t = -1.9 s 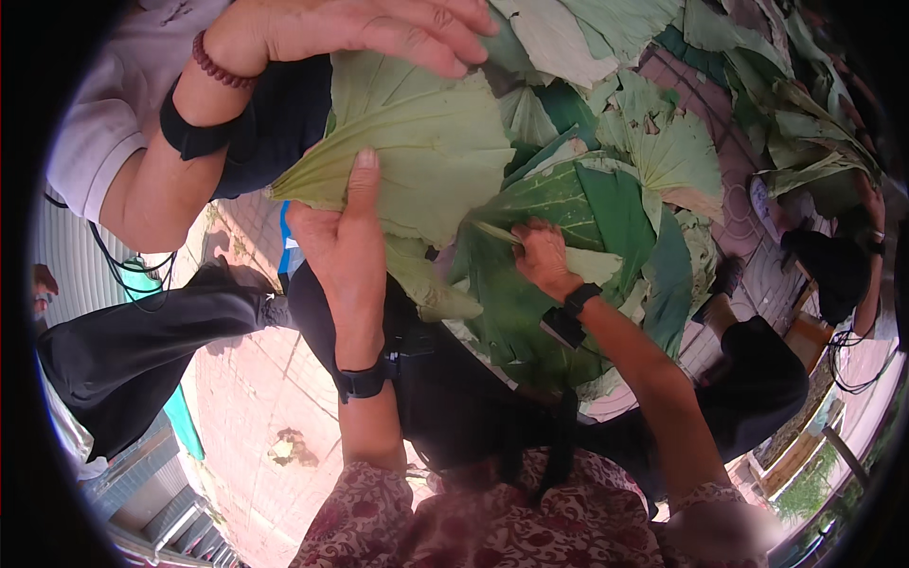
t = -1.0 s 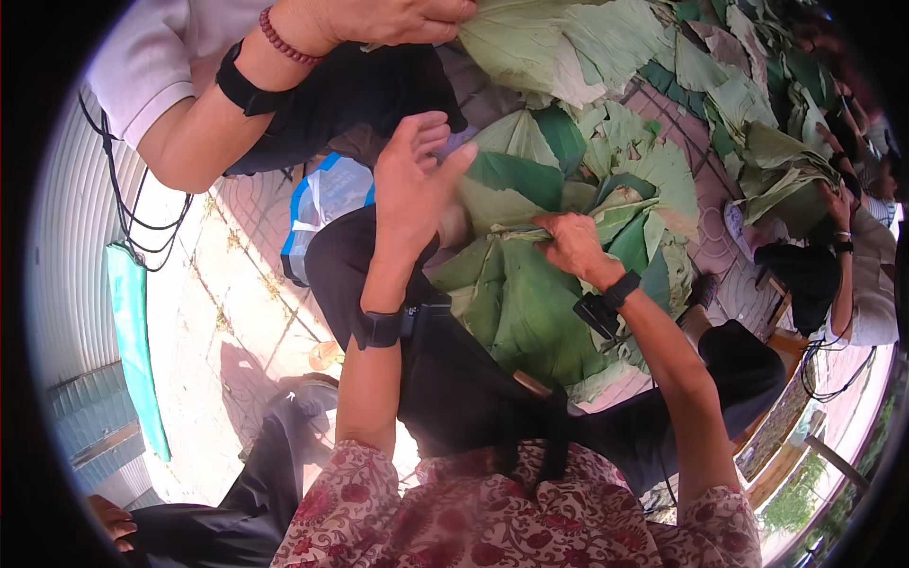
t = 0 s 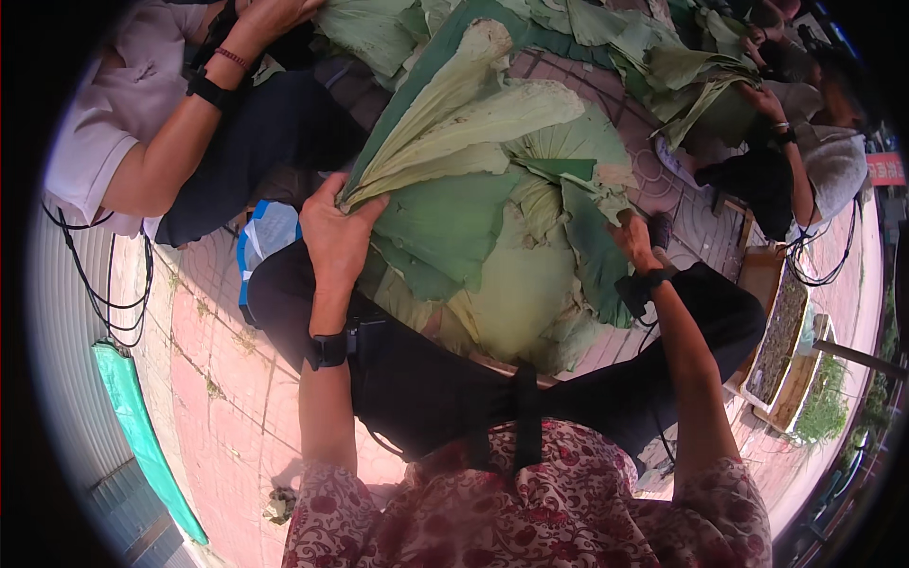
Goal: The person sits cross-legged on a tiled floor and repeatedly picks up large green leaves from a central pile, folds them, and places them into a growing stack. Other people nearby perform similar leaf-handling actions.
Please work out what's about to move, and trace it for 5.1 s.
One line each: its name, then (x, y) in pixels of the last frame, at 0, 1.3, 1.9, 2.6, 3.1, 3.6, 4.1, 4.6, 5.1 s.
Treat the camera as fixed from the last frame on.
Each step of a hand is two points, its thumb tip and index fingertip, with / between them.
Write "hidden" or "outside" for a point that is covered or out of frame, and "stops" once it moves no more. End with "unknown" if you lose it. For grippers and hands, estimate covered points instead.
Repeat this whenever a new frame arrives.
bunch of folded lotus leaves: (447, 121) (372, 101) (373, 94) (364, 100) (366, 127) (438, 131) (446, 143) (441, 167) (413, 146)
dark green lotus leaf: (596, 248) (559, 307) (400, 230) (411, 211) (411, 211) hidden hidden hidden hidden
folded green and yellowish lotus leaves: (514, 298) (514, 298) (514, 298) (517, 295) (595, 238) (521, 145) (493, 176) (477, 198) (436, 160)
left hand: (381, 196)/(368, 180) (313, 183)/(287, 173) (300, 190)/(274, 178) (307, 179)/(283, 174) (344, 185)/(317, 170) (430, 195)/(418, 182) (460, 212)/(436, 189) (426, 220)/(413, 207) (375, 185)/(356, 173)
right hand: (605, 227)/(618, 214) (576, 274)/(565, 266) (458, 266)/(438, 217) (522, 269)/(524, 254) (647, 245)/(646, 231) (483, 265)/(472, 236) (472, 267)/(464, 233) (438, 313)/(447, 246) (429, 264)/(414, 203)

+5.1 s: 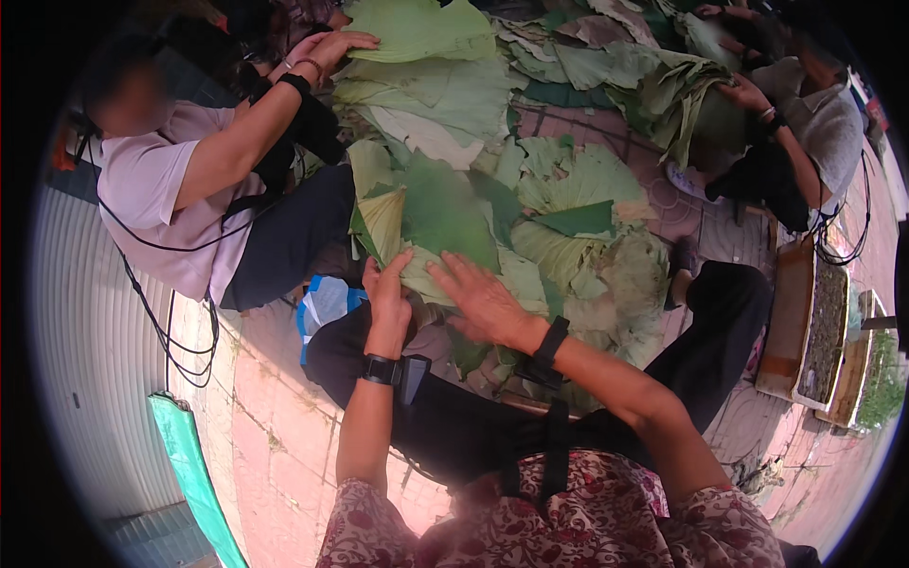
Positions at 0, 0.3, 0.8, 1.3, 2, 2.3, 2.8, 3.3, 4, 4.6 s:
bunch of folded lotus leaves: (419, 220) (452, 244) (441, 247) stops
folded green and yellowish lotus leaves: (447, 227) (441, 236) (423, 249) (423, 249) hidden hidden hidden hidden hidden hidden
withered brownish lotus leaf: (622, 291) (622, 291) (610, 305) (594, 311) (605, 297) (629, 308) (607, 296) (591, 290) (535, 314) (521, 279)
left hand: (408, 253)/(392, 244) (397, 251)/(386, 248) (392, 266)/(367, 272) (516, 308)/(514, 303) (526, 305)/(525, 306) (541, 287)/(552, 306) (565, 311)/(567, 307) (578, 327)/(568, 307) (537, 304)/(527, 297) (524, 285)/(525, 261)
right hand: (460, 317)/(439, 265) (524, 336)/(526, 307) (586, 309)/(592, 302) (589, 304)/(598, 302) (626, 274)/(634, 272) (560, 332)/(572, 325) (601, 269)/(581, 277) (602, 262)/(599, 254) (616, 257)/(614, 261) (605, 228)/(604, 226)

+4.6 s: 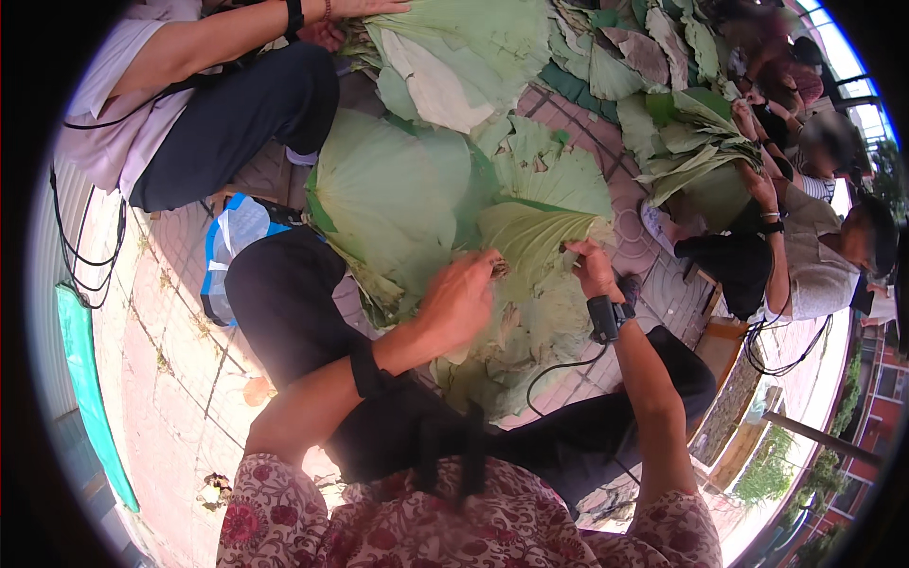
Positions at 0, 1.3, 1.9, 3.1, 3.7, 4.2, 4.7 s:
withered brownish lotus leaf: (490, 284) (485, 372) (486, 369) (481, 360) (499, 372) (532, 245) (545, 260)
ribbed green lotus leaf with dark flap: (537, 241) (520, 250) (553, 259) hidden hidden hidden hidden
left hand: (484, 285)/(495, 260) (484, 337)/(496, 318) (499, 306)/(510, 291) (507, 323)/(504, 309) (512, 383)/(525, 361) (492, 309)/(528, 278) (514, 313)/(543, 286)
right hand: (576, 245)/(575, 242) (535, 269)/(539, 269) (595, 256)/(593, 248) (555, 305)/(552, 305) (592, 334)/(592, 328) (578, 299)/(581, 277) (549, 281)/(550, 254)

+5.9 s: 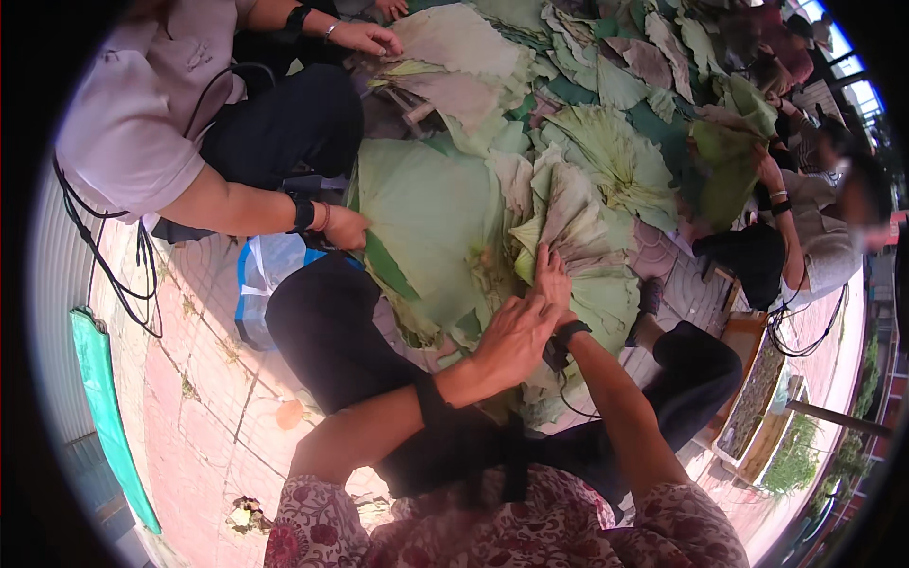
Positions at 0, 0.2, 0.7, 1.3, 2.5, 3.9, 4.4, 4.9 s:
withered brownish lotus leaf: (568, 220) (564, 260) (578, 242) (577, 282) (559, 251) (633, 185) (595, 182) (605, 209)
left hand: (545, 328)/(548, 319) (535, 340)/(535, 332) (506, 321)/(502, 304) (537, 325)/(524, 328) (522, 321)/(510, 311) (527, 290)/(523, 283) (530, 312)/(523, 304) (516, 290)/(508, 285)
right hand: (528, 280)/(541, 244) (547, 344)/(545, 308) (590, 306)/(593, 273) (619, 294)/(619, 278) (556, 295)/(556, 287) (689, 167)/(686, 168) (640, 213)/(640, 204) (563, 317)/(574, 299)

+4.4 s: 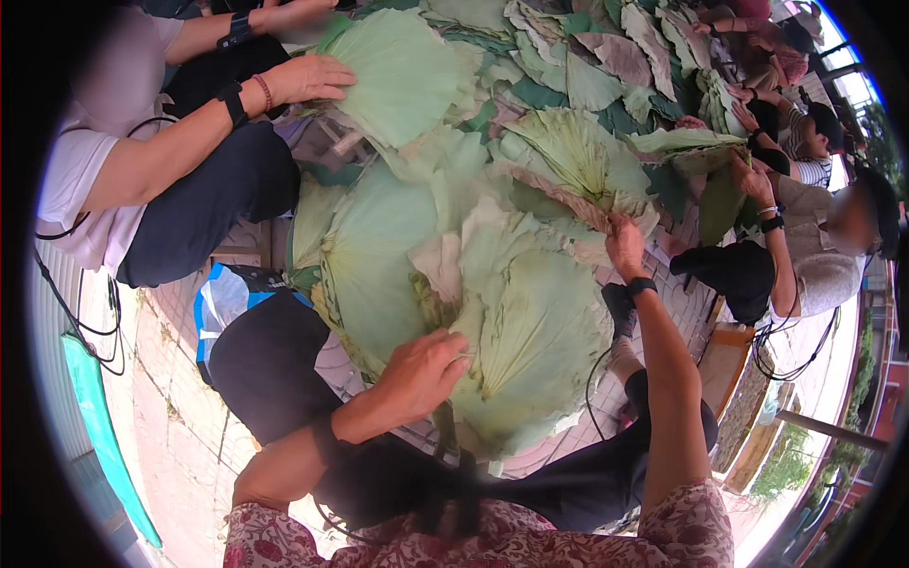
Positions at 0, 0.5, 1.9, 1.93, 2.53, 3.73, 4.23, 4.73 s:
withered brownish lotus leaf: (561, 199) (575, 223) stops
pale veined lotus leaf: (525, 327) (525, 327) (469, 290) (471, 291) (469, 285) (465, 290) (440, 280) (513, 290)
left hand: (465, 363)/(459, 353) (450, 341)/(443, 333) (427, 322)/(436, 306) (424, 321)/(433, 305) (431, 314)/(438, 301) (442, 315)/(452, 295) (409, 296)/(409, 265) (472, 350)/(471, 330)
right hand: (612, 232)/(612, 222) (523, 347)/(537, 327) (472, 380)/(493, 340) (469, 379)/(491, 339) (479, 367)/(491, 339) (490, 340)/(491, 313) (455, 343)/(469, 323) (490, 358)/(499, 331)

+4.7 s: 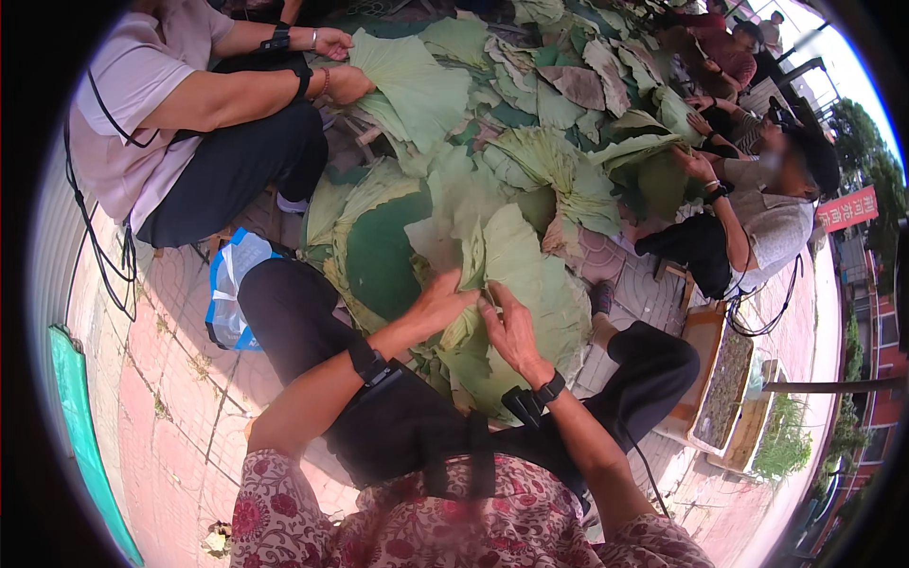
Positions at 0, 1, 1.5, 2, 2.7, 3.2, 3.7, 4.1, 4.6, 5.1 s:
pale veined lotus leaf: (500, 263) (431, 260) (454, 266) (466, 253) (417, 235) (413, 242) (483, 268) (467, 267) (399, 249) (395, 234)
lotus leaf with bright green face: hidden (522, 312) (494, 359) (518, 343) (503, 343) (511, 333) (536, 316) (531, 318) (523, 308) (523, 308)
left hand: (471, 294)/(468, 282) (397, 238)/(373, 230) (407, 235)/(388, 226) (418, 235)/(407, 219) (385, 232)/(367, 221) (401, 240)/(393, 227) (475, 282)/(471, 274) (464, 295)/(461, 275) (345, 217)/(337, 191) (442, 328)/(434, 315)
right hand: (487, 301)/(492, 282) (466, 351)/(470, 319) (480, 330)/(490, 320) (528, 302)/(528, 296) (541, 314)/(543, 313) (562, 308)/(564, 306) (577, 295)/(563, 267) (456, 337)/(471, 292) (486, 349)/(487, 335) (514, 307)/(516, 293)

